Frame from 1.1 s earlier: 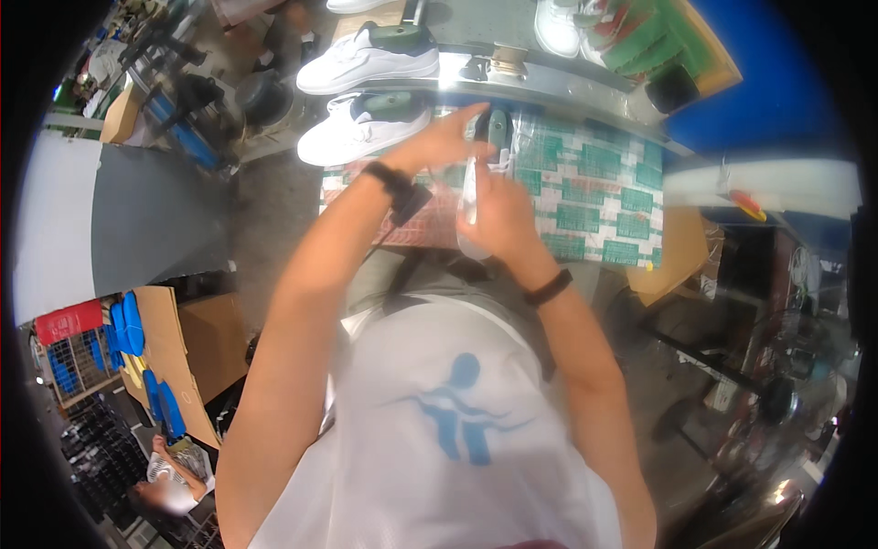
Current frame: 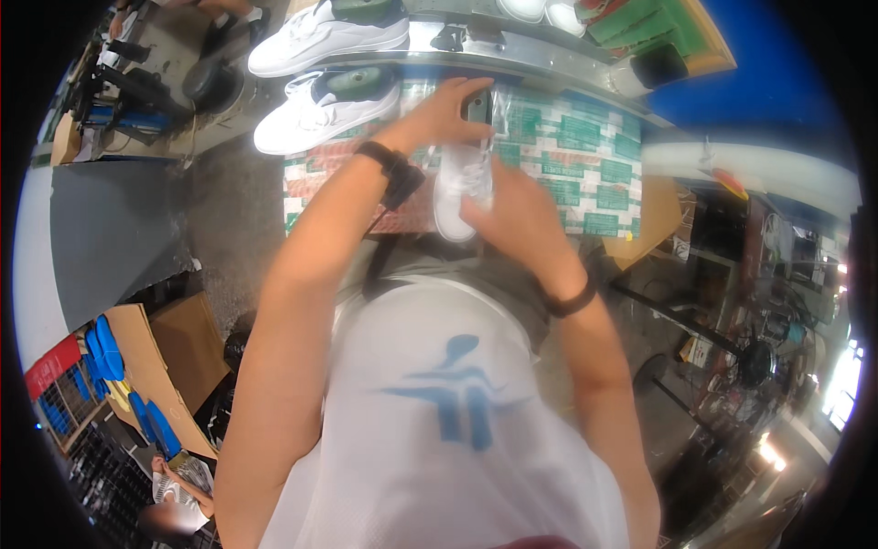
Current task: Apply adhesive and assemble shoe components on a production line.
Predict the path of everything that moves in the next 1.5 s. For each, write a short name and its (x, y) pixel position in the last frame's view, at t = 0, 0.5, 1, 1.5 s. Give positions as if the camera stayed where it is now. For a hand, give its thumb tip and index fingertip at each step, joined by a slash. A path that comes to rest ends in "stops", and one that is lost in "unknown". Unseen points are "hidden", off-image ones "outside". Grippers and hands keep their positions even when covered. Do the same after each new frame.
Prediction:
right hand: (469, 199)/(495, 158) (568, 224)/(586, 212) (476, 215)/(497, 171) (496, 220)/(523, 191)

